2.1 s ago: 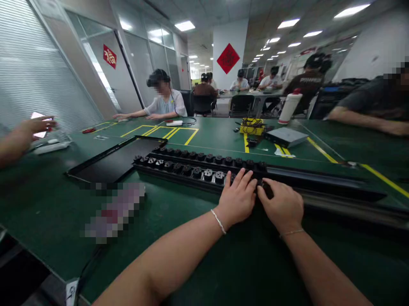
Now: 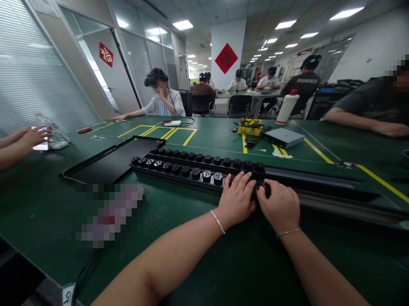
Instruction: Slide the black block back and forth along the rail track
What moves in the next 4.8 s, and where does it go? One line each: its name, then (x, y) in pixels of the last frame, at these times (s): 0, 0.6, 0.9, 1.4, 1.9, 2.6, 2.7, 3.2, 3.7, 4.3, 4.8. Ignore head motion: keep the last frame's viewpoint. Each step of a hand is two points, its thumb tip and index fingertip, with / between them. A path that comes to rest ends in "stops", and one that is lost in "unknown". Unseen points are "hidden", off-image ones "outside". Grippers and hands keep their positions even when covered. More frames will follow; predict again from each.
black slider block: (266, 190) (264, 189) (262, 189) (272, 191) (257, 187) (257, 187) (257, 187) (259, 187) (259, 187) stops
right hand: (263, 188)/(264, 182) (261, 188)/(261, 180) (259, 188)/(258, 181) (270, 188)/(269, 181) (255, 188)/(256, 177) (256, 188)/(255, 181) (256, 188)/(255, 181) (257, 189)/(256, 183) (257, 188)/(256, 182) stops

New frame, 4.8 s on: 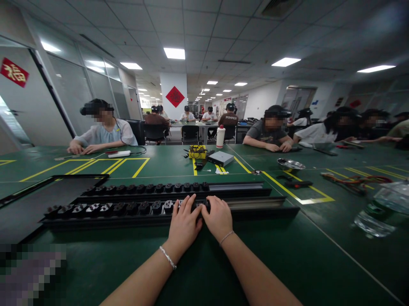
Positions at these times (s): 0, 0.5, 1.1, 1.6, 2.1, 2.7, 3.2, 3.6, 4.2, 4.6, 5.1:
black slider block: (208, 204) (208, 204) (209, 204) (209, 203) (210, 204) (210, 203) (210, 203) (212, 204) (214, 204) stops
left hand: (199, 217)/(203, 207) (200, 218)/(204, 206) (201, 219)/(204, 205) (201, 219)/(203, 205) (201, 220)/(203, 207) (200, 220)/(203, 207) (200, 220)/(203, 208) (200, 220)/(205, 206) (204, 223)/(209, 206) (207, 233)/(211, 212) (206, 233)/(211, 212)
right hand: (205, 205)/(206, 200) (206, 205)/(206, 200) (207, 205)/(207, 201) (207, 206)/(207, 201) (208, 206)/(208, 201) (209, 206)/(209, 201) (209, 206)/(209, 201) (210, 206)/(210, 201) (211, 205)/(213, 198) stops

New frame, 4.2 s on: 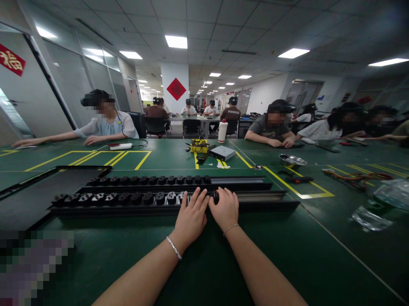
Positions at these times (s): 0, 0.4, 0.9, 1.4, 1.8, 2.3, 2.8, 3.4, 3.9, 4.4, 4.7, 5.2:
left hand: (206, 214)/(211, 198) (209, 223)/(213, 203) stops

